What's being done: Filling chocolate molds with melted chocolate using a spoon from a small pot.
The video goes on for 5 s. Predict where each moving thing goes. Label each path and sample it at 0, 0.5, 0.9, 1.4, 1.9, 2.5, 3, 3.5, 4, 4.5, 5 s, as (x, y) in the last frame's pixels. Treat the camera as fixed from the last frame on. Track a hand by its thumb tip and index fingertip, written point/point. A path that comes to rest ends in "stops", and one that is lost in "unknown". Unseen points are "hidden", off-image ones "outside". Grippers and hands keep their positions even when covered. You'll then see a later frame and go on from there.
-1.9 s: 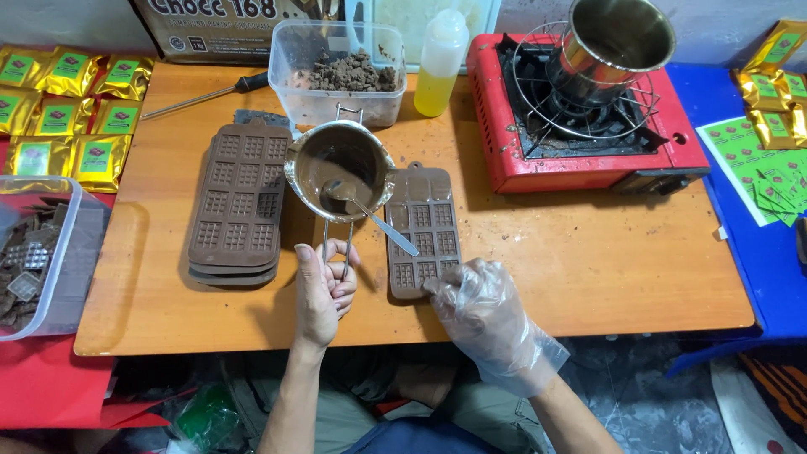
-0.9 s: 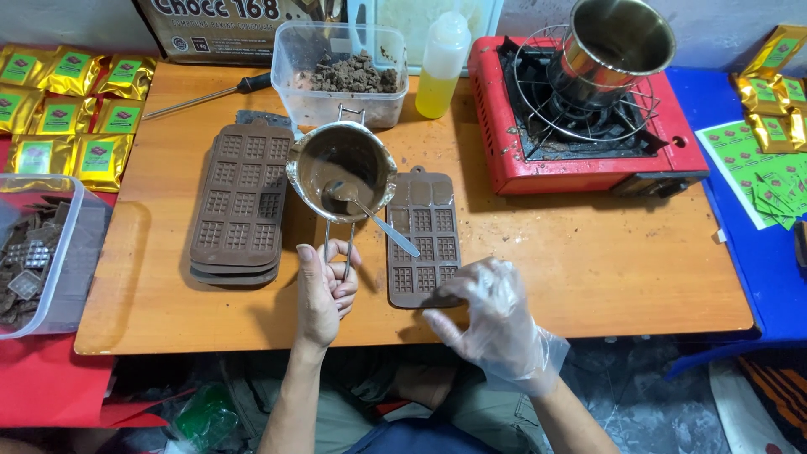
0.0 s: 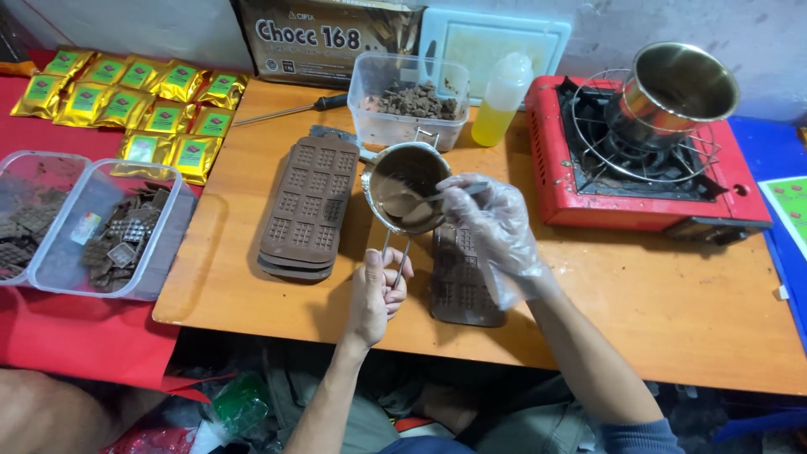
metal spoon: (432, 198) (447, 205) (456, 207) (464, 209) (501, 230) (515, 226) (514, 224) (514, 225) (514, 228) stops
right hand: (441, 190)/(439, 187) (468, 189)/(461, 204) (466, 188)/(463, 197) (483, 189)/(476, 194) (550, 209)/(537, 216) (555, 211)/(545, 216) (554, 207)/(539, 216) (555, 207)/(538, 218) (554, 209)/(538, 220) stops

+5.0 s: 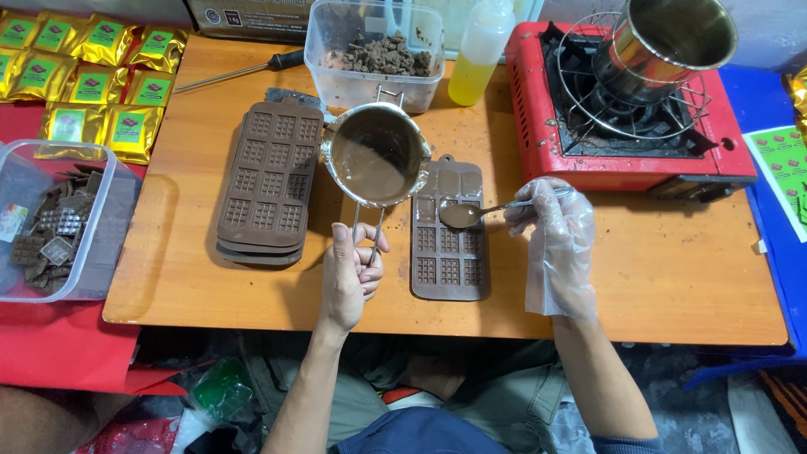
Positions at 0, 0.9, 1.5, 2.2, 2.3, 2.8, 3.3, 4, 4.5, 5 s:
metal spoon: (496, 208) (503, 208) (509, 208) (499, 196) (499, 195) (501, 197) (500, 208) (497, 205) (516, 193) (516, 177)
right hand: (539, 186)/(520, 200) (544, 187)/(525, 199) (548, 184)/(527, 203) (531, 162)/(510, 182) (530, 162)/(510, 182) (530, 166)/(512, 184) (527, 178)/(509, 197) (527, 173)/(505, 194) (555, 157)/(533, 177) (565, 165)/(554, 170)

